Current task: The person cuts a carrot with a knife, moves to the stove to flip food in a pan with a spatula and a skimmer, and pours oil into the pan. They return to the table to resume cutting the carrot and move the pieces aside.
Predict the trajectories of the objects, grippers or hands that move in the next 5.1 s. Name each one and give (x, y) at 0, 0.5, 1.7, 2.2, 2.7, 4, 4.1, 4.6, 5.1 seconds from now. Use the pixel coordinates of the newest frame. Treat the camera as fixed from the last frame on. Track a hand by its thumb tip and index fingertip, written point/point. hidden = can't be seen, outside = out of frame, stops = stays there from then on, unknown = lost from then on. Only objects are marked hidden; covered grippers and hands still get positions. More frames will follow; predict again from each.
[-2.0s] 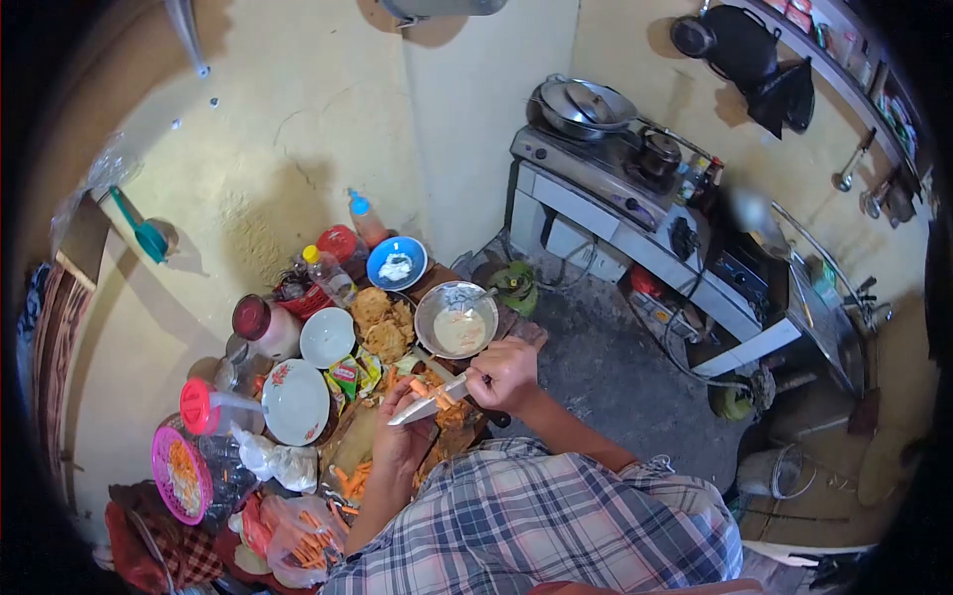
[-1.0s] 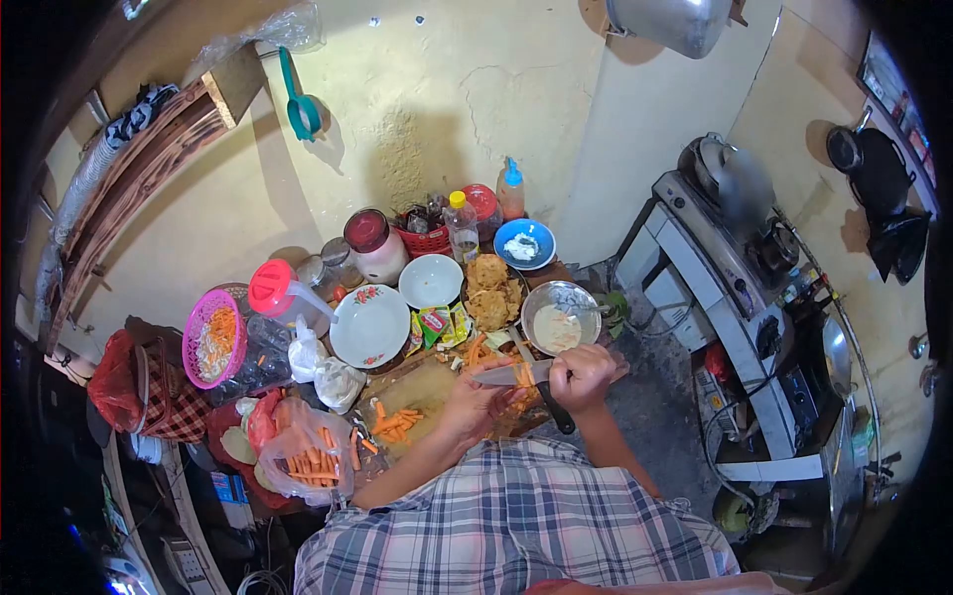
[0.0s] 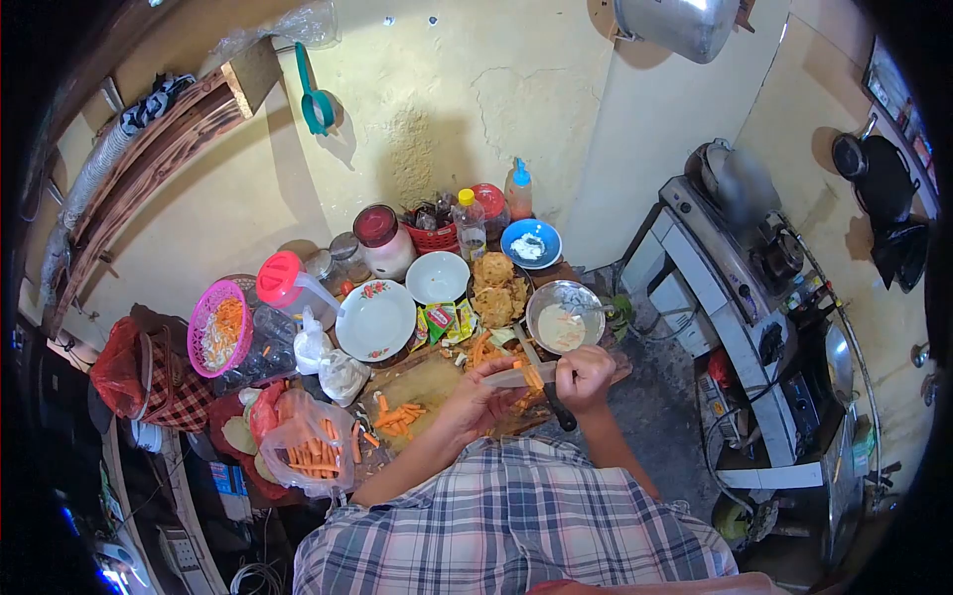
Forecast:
steel kitchen knife: (524, 376) (532, 361) (523, 382) (536, 369) (529, 385) (524, 354) (524, 357) (550, 354) (469, 393)
small carrot piece: (520, 367) (502, 352) (508, 364) (509, 363) (508, 370) hidden hidden hidden hidden
left hand: (508, 374)/(512, 358) (495, 365)/(499, 351) (500, 367)/(503, 359) (504, 372)/(509, 360) (500, 374)/(505, 357) (536, 413)/(534, 401) (535, 412)/(535, 401) (505, 387)/(500, 377) (454, 403)/(451, 398)
right hand: (564, 362)/(571, 372) (575, 351)/(577, 364) (566, 363)/(572, 371) (574, 358)/(580, 370) (569, 364)/(577, 374) (557, 361)/(566, 369) (555, 367)/(563, 373) (574, 371)/(582, 373) (486, 413)/(495, 408)

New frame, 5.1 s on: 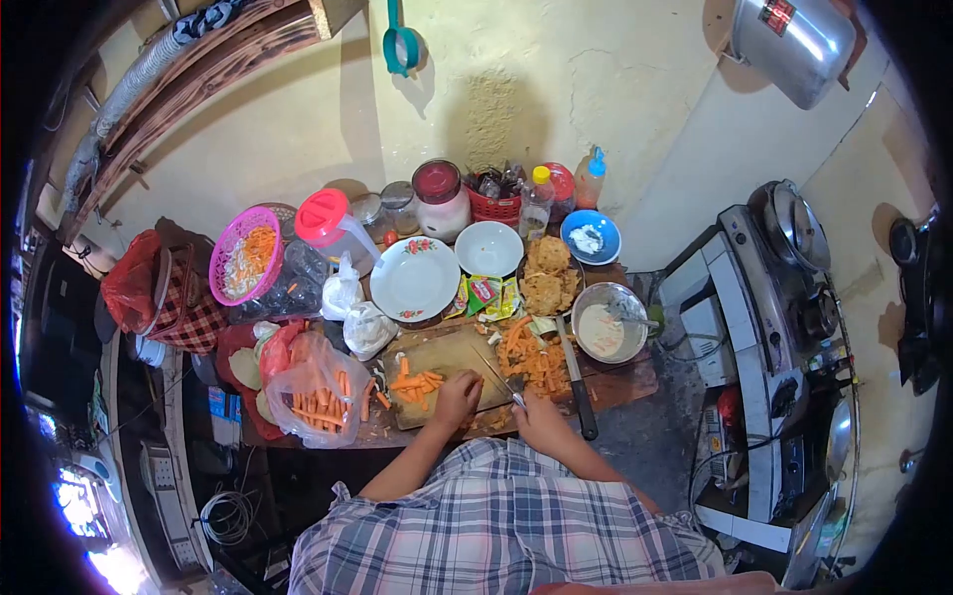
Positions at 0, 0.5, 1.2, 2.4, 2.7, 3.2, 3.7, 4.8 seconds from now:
steel kitchen knife: (502, 381) (487, 388) (488, 391) (486, 393) (486, 392) (483, 390) (483, 388) (480, 382)
right hand: (515, 405)/(523, 402) (504, 413)/(515, 410) (507, 412)/(511, 408) (499, 410)/(507, 407) (501, 409)/(505, 406) (497, 409)/(507, 404) (495, 407)/(502, 404) (510, 395)/(515, 386)

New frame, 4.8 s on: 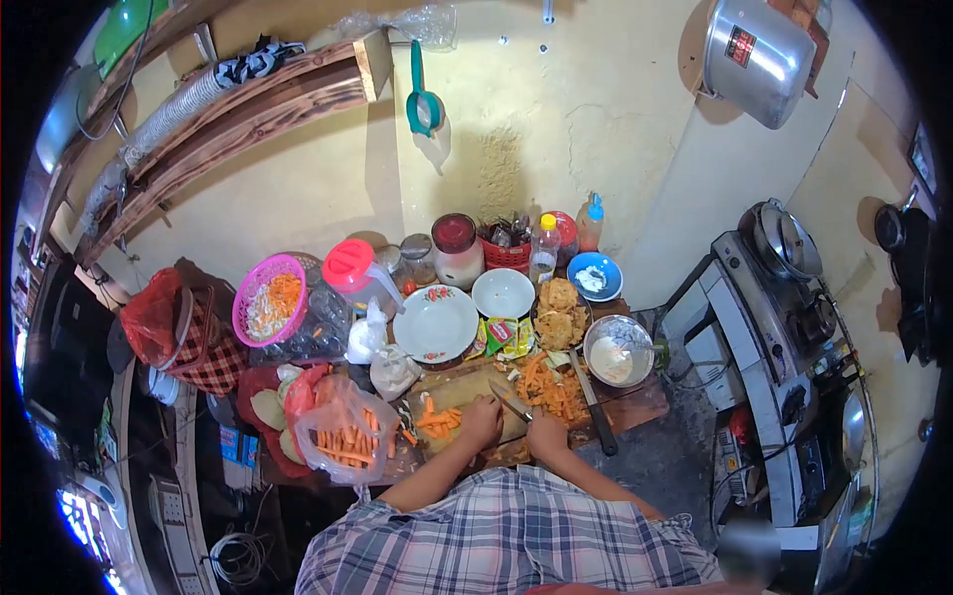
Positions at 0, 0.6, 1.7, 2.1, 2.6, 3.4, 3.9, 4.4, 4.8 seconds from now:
left hand: (500, 414)/(496, 410) (471, 412)/(475, 406) (715, 439)/(725, 424) (720, 495)/(731, 471) (682, 481)/(688, 468) (716, 479)/(706, 474) (708, 499)/(704, 496) (708, 497)/(699, 495) (719, 432)/(714, 423)
right hand: (532, 423)/(536, 415) (519, 438)/(527, 428) outside outside (776, 516)/(771, 522) (801, 475)/(801, 478) (798, 477)/(797, 479) (802, 481)/(801, 482) (756, 522)/(757, 519)

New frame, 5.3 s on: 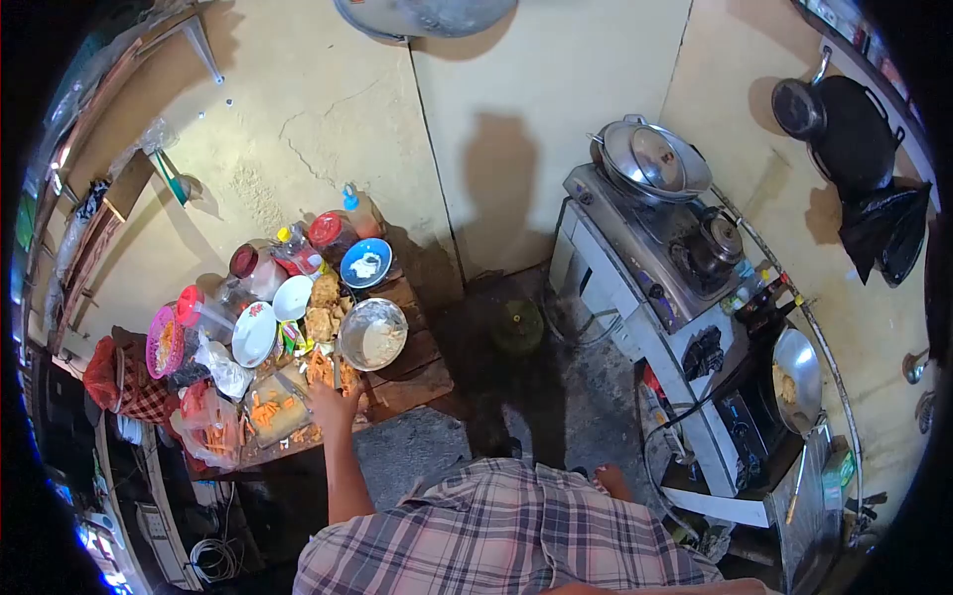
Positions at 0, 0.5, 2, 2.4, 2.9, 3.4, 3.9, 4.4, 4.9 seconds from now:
perforated skimmer with black handle: (337, 367) (337, 367) (337, 367) (337, 367) (319, 364) (264, 353) (277, 360) (280, 351) (265, 352)
pile of golden fritters: (323, 306) (323, 306) (323, 306) (323, 306) (323, 306) (264, 302) (256, 331) stops
left hand: (355, 386)/(318, 375) (334, 383)/(339, 394) (302, 453)/(318, 449) (244, 431)/(256, 426) (220, 419)/(227, 419) (225, 396)/(232, 397) (225, 406)/(232, 406) stops
right hand: (594, 469)/(594, 472) (589, 480)/(593, 481) (489, 521)/(492, 522) (350, 412)/(343, 425) (301, 400)/(298, 407) (247, 404)/(248, 412) (263, 397)/(273, 399) (273, 405)/(281, 398) (256, 412)/(254, 417)

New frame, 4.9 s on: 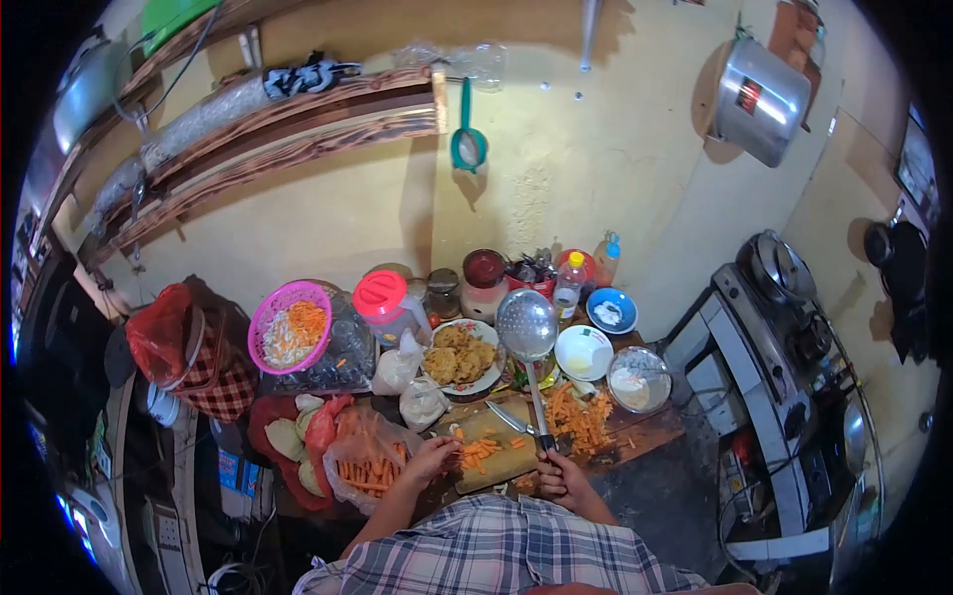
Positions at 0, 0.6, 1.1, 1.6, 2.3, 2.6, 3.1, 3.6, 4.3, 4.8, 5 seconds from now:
perforated skimmer with black handle: (533, 381) (604, 397) (692, 385) (786, 450) (827, 435) (830, 437) (836, 453) (834, 462) (828, 446) stops
metal spatula with wooden handle: hidden hidden (849, 506) (849, 506) (849, 506) (849, 506) (844, 500) (870, 464) (859, 460) stops
left hand: (457, 443)/(461, 443) (611, 455)/(615, 468) (709, 447)/(705, 455) (790, 464)/(786, 479) (834, 444)/(831, 447) (839, 442)/(838, 446) (848, 462)/(848, 470) (849, 470)/(850, 477) (842, 455)/(843, 462) stops
right hand: (550, 451)/(545, 457) (582, 479)/(587, 467) (695, 540)/(689, 538) (746, 589)/(736, 591) (822, 529)/(815, 531) (832, 522)/(839, 524) (844, 531)/(845, 530) (870, 485)/(873, 477) (863, 470)/(860, 470) (863, 474)/(862, 469) (858, 480)/(860, 473)

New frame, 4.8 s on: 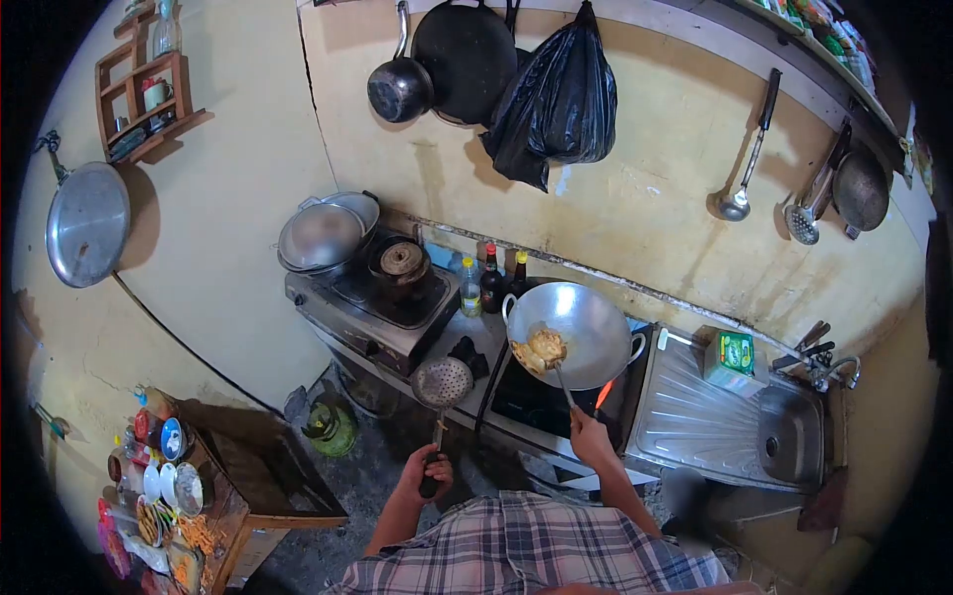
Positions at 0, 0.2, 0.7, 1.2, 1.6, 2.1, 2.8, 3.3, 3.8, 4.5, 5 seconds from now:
perforated skimmer with black handle: (441, 422) (459, 420) (490, 414) (493, 416) (485, 411) (474, 411) (550, 366) (592, 361) (589, 366) (595, 381) (579, 390)
metal spatula with wooden handle: (564, 387) (563, 394) (566, 394) (564, 391) (540, 400) (533, 383) (621, 363) (686, 376) (666, 400) (664, 404) (668, 410)
small batch of fritters: (539, 350) (539, 353) (538, 353) (523, 353) (494, 365) (480, 368) (547, 322) (579, 313) (566, 318) (576, 343) (570, 347)
left hand: (433, 444)/(434, 457) (451, 442)/(450, 455) (492, 441)/(487, 452) (504, 443)/(493, 452) (496, 443)/(487, 449) (480, 447)/(470, 454) (545, 402)/(529, 411) (591, 401)/(579, 411) (589, 406)/(582, 417) (597, 414)/(590, 421) (575, 423)/(568, 429)
right hand: (573, 421)/(574, 407) (568, 436)/(573, 416) (578, 435)/(579, 414) (580, 433)/(579, 413) (559, 447)/(557, 422) (556, 439)/(554, 410) (628, 439)/(638, 411) (675, 453)/(687, 427) (674, 457)/(673, 438) (676, 456)/(677, 436) (673, 487)/(695, 468)

